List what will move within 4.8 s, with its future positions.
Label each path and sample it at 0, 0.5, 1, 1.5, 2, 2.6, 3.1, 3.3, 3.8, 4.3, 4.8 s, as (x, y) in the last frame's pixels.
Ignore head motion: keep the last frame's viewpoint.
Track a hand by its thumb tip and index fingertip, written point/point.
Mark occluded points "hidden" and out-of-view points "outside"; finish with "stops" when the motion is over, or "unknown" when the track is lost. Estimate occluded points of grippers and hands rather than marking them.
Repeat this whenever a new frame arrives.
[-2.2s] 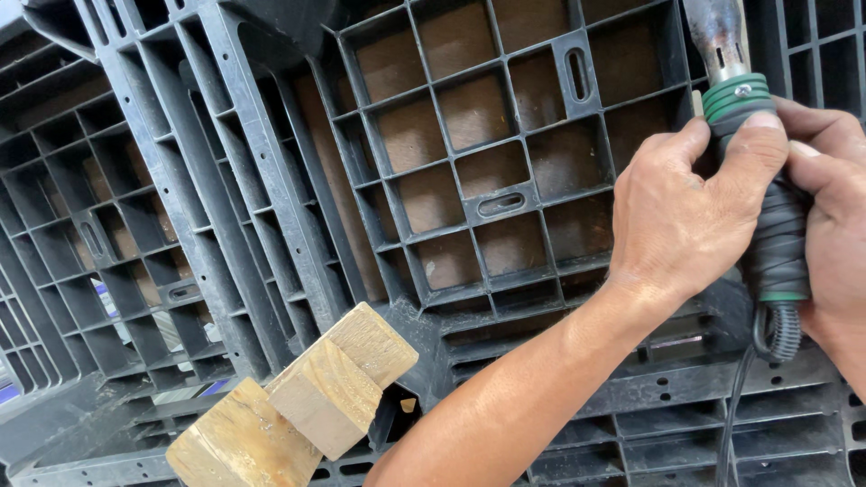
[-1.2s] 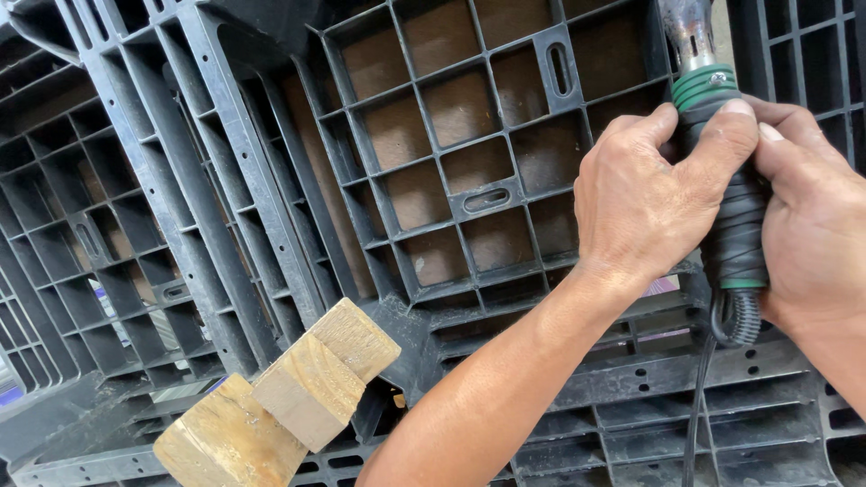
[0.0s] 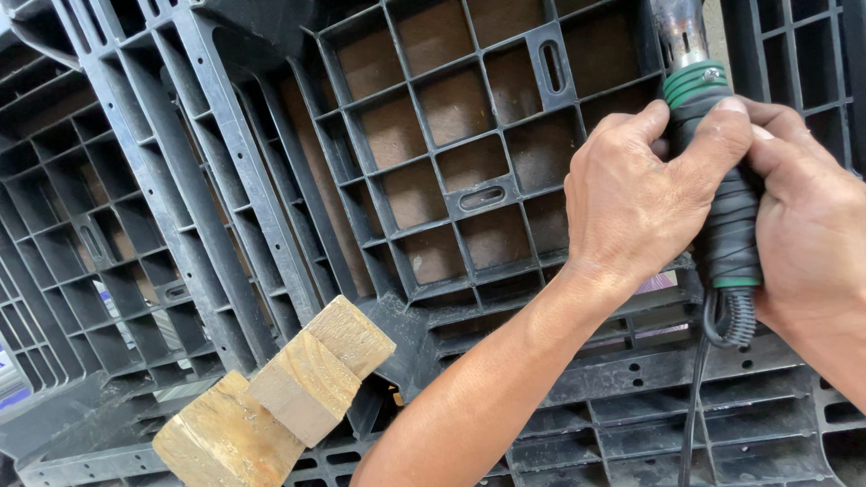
soldering iron with green and black handle: (698, 92) (702, 87) (691, 92) (690, 84) (692, 82) (694, 79) (684, 86) (684, 83) (683, 81) stops
left hand: (744, 115)/(697, 175) (752, 107)/(690, 165) (736, 113)/(699, 168) (735, 108)/(698, 155) (737, 105)/(685, 158) (742, 97)/(688, 146) (726, 109)/(682, 165) (730, 101)/(675, 159) (734, 99)/(675, 156) (734, 97)/(673, 134) (728, 96)/(673, 144)
right hand: (755, 124)/(706, 110) (759, 119)/(706, 109) (749, 119)/(701, 106) (747, 112)/(697, 102) (751, 107)/(699, 100) (750, 107)/(701, 100) (740, 110)/(690, 105) (741, 113)/(692, 104) (739, 113)/(690, 102) (745, 108)/(696, 96) (736, 105)/(688, 95)

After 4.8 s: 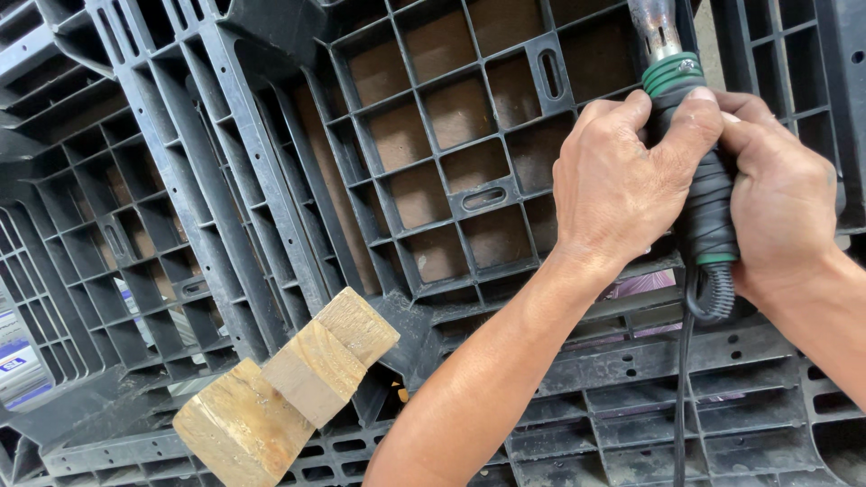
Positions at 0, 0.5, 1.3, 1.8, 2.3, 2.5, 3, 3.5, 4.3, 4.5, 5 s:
soldering iron with green and black handle: (674, 81) (664, 100) (669, 91) (672, 86) (673, 83) (669, 90) (663, 83) (664, 84) (669, 78) (668, 78) (638, 88)
left hand: (712, 100)/(666, 147) (702, 115)/(658, 160) (704, 110)/(667, 158) (708, 108)/(664, 147) (708, 104)/(669, 144) (704, 107)/(660, 161) (700, 102)/(655, 151) (701, 103)/(656, 148) (704, 97)/(661, 134) (707, 99)/(659, 145) (672, 101)/(636, 142)
right hand: (723, 109)/(679, 100) (713, 131)/(672, 109) (714, 123)/(674, 104) (718, 119)/(682, 97) (717, 116)/(682, 93) (715, 121)/(675, 101) (712, 114)/(675, 97) (711, 117)/(675, 99) (719, 109)/(676, 91) (721, 109)/(679, 93) (685, 112)/(646, 99)

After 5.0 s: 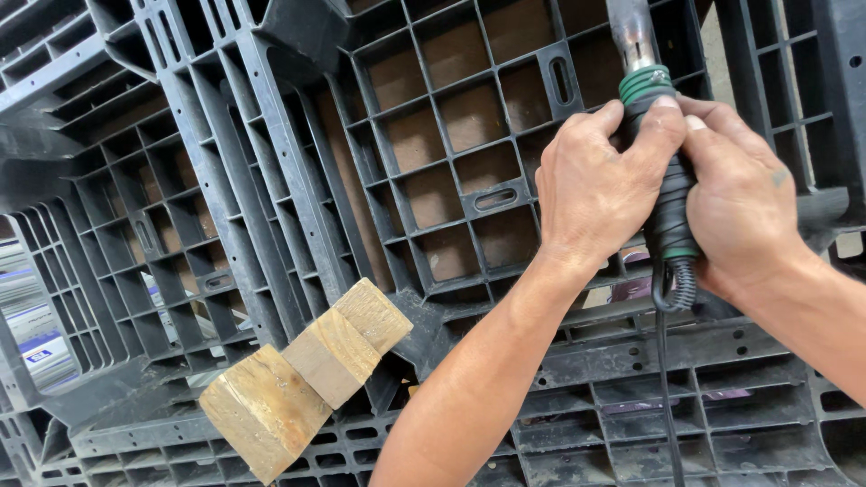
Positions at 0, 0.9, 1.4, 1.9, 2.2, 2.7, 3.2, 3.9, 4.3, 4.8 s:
soldering iron with green and black handle: (647, 92) (651, 85) (655, 85) (658, 82) (659, 79) (651, 95) (652, 87) (655, 84) (654, 80) (654, 76)
left hand: (679, 103)/(645, 144) (681, 101)/(645, 147) (684, 98)/(648, 136) (687, 96)/(644, 118) (686, 96)/(647, 113) (675, 107)/(651, 149) (678, 100)/(657, 137) (683, 95)/(651, 119) (684, 93)/(649, 125) (682, 93)/(637, 101)

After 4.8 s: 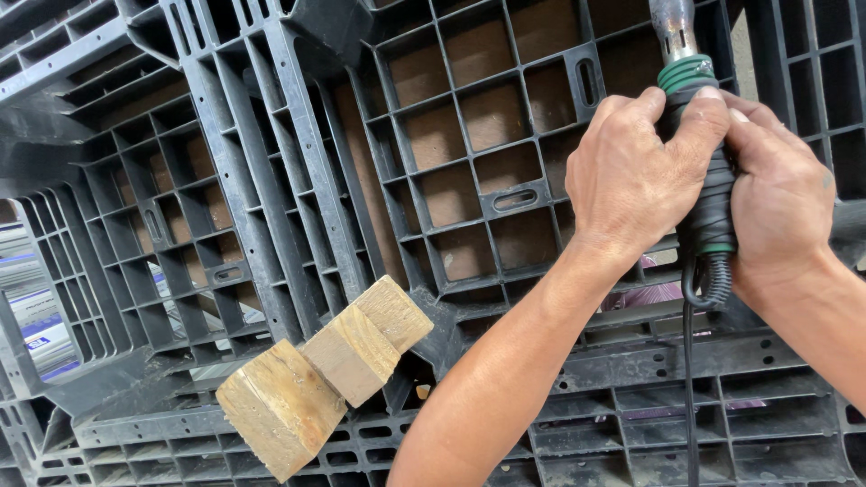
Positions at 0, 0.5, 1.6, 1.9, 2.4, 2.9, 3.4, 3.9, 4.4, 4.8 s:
soldering iron with green and black handle: (687, 81) (686, 80) (645, 106) (615, 128) (674, 123) (675, 122) (678, 117) (678, 119) (676, 115) (667, 114)
wooden block stand: (326, 365) (326, 365) (276, 286) (233, 176) stops
left hand: (717, 100)/(665, 107) (714, 94)/(673, 126) (305, 328)/(184, 270) (284, 184)/(125, 118) (474, 323)/(467, 293) (482, 336)/(476, 293) (477, 334)/(472, 293) (476, 342)/(473, 295) (473, 344)/(472, 295) (467, 341)/(469, 293)
right hand: (737, 111)/(695, 95) (737, 92)/(691, 100) (643, 128)/(637, 111) (611, 155)/(614, 133) (670, 151)/(670, 133) (675, 142)/(676, 135) (673, 138)/(681, 132) (673, 140)/(679, 135) (673, 136)/(681, 130) (662, 134)/(666, 125)

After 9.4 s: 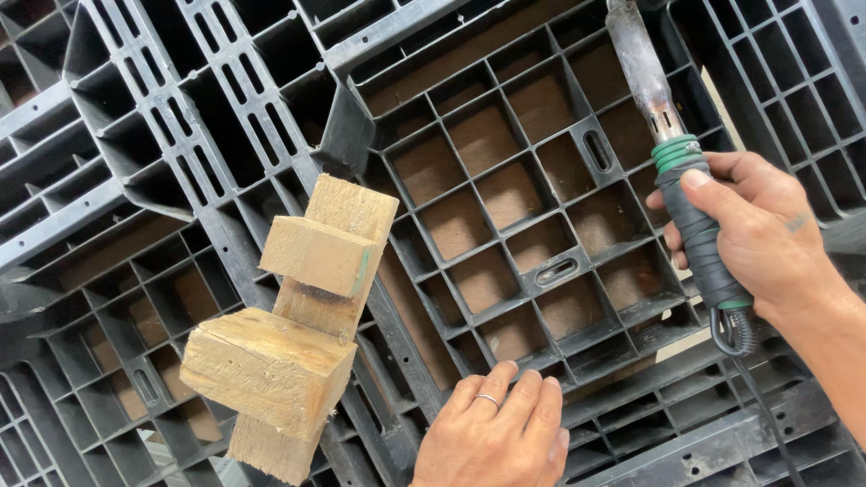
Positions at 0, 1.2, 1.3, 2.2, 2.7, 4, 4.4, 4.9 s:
soldering iron with green and black handle: (678, 158) (673, 153) (670, 154) (667, 151) (660, 154) (665, 146) (665, 144) (643, 149)
right hand: (690, 175)/(682, 165) (681, 172)/(681, 159) (681, 171)/(678, 158) (681, 164)/(666, 159) (674, 168)/(665, 162) (679, 159)/(669, 154) (673, 162)/(672, 151) (643, 170)/(653, 156)

